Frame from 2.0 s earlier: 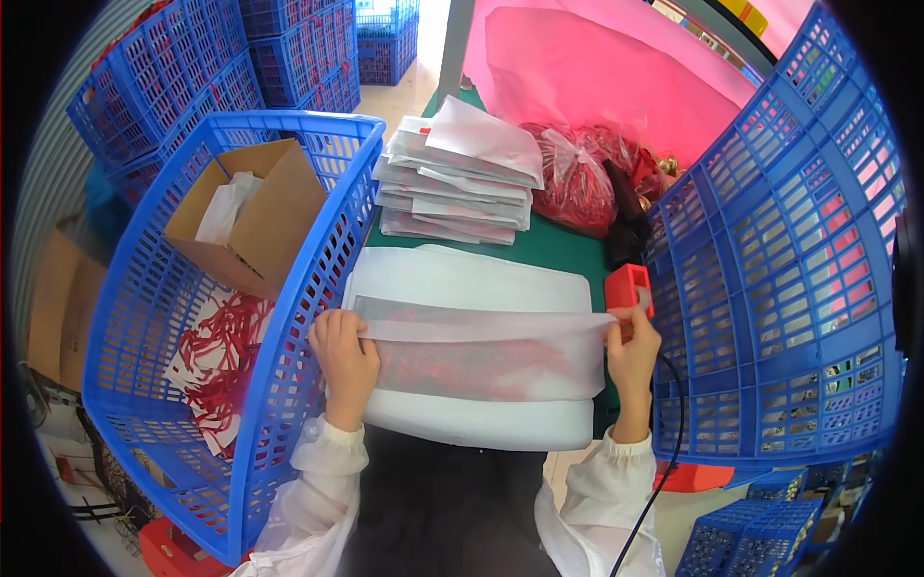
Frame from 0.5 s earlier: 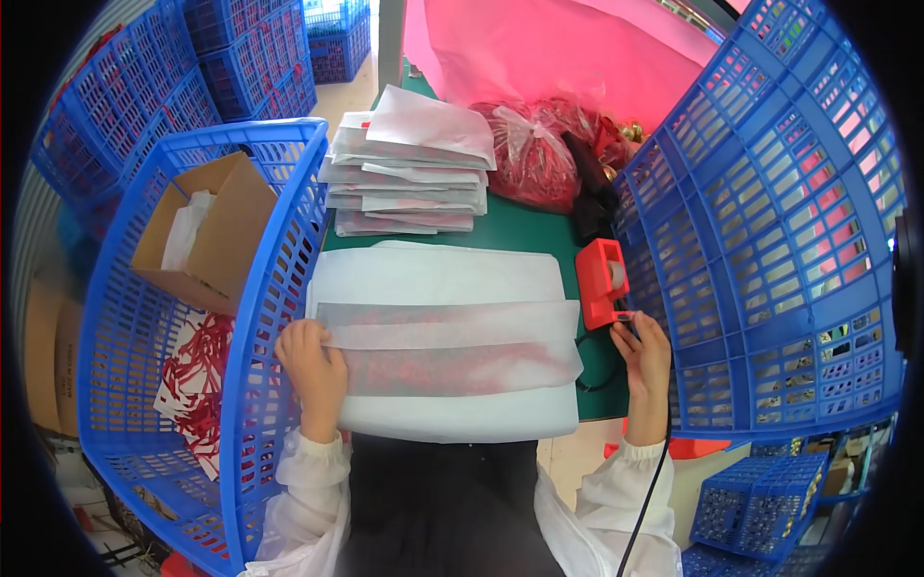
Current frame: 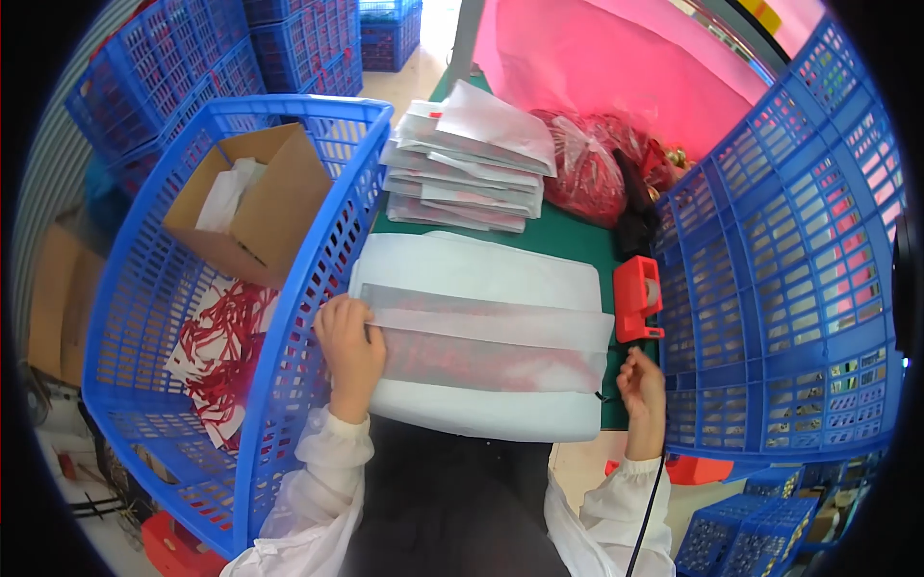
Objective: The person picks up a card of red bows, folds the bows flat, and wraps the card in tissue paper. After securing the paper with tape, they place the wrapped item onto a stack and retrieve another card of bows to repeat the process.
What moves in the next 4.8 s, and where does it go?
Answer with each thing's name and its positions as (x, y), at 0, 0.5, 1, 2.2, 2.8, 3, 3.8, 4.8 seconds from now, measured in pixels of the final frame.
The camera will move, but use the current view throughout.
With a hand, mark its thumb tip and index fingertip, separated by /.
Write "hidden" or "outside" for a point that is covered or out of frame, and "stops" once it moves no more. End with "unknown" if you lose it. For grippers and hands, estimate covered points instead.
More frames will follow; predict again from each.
small piece of clear tape: (634, 348) (406, 317) (396, 332) hidden hidden hidden hidden hidden
right hand: (637, 348)/(631, 351) (405, 323)/(410, 308) (401, 331)/(412, 317) (588, 345)/(612, 318) (597, 377)/(607, 370) (597, 379)/(605, 374) (594, 380)/(600, 371) (594, 378)/(592, 376)

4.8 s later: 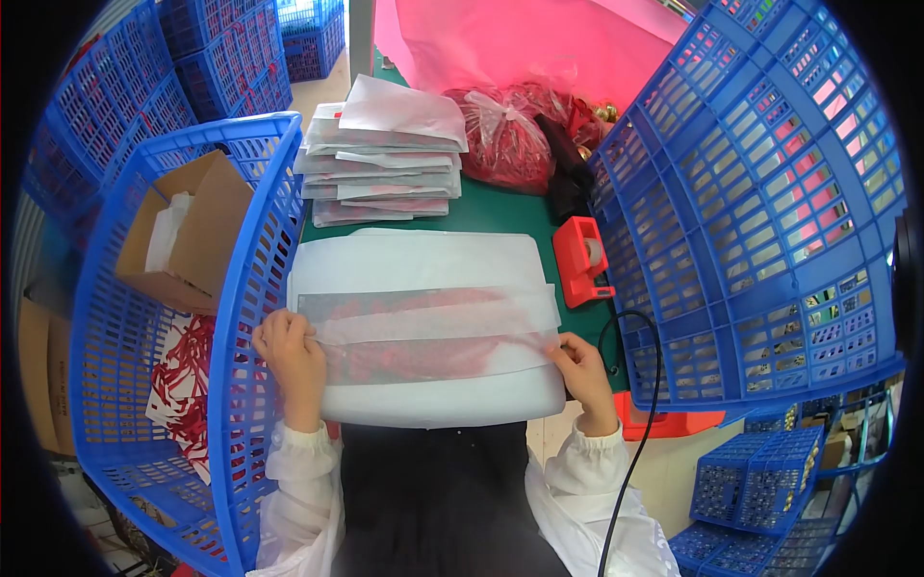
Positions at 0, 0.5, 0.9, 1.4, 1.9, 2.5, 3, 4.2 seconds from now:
card of red bows wrapped in white tissue paper: (430, 336) (431, 336) (426, 334) (410, 333) (371, 339) (367, 344) (366, 341) (371, 257)
right hand: (547, 349)/(546, 347) (556, 340)/(560, 335) (548, 321)/(556, 309) (516, 295)/(521, 268) (327, 343)/(326, 338) (319, 342)/(321, 339) (286, 362)/(299, 351) (402, 229)/(403, 239)

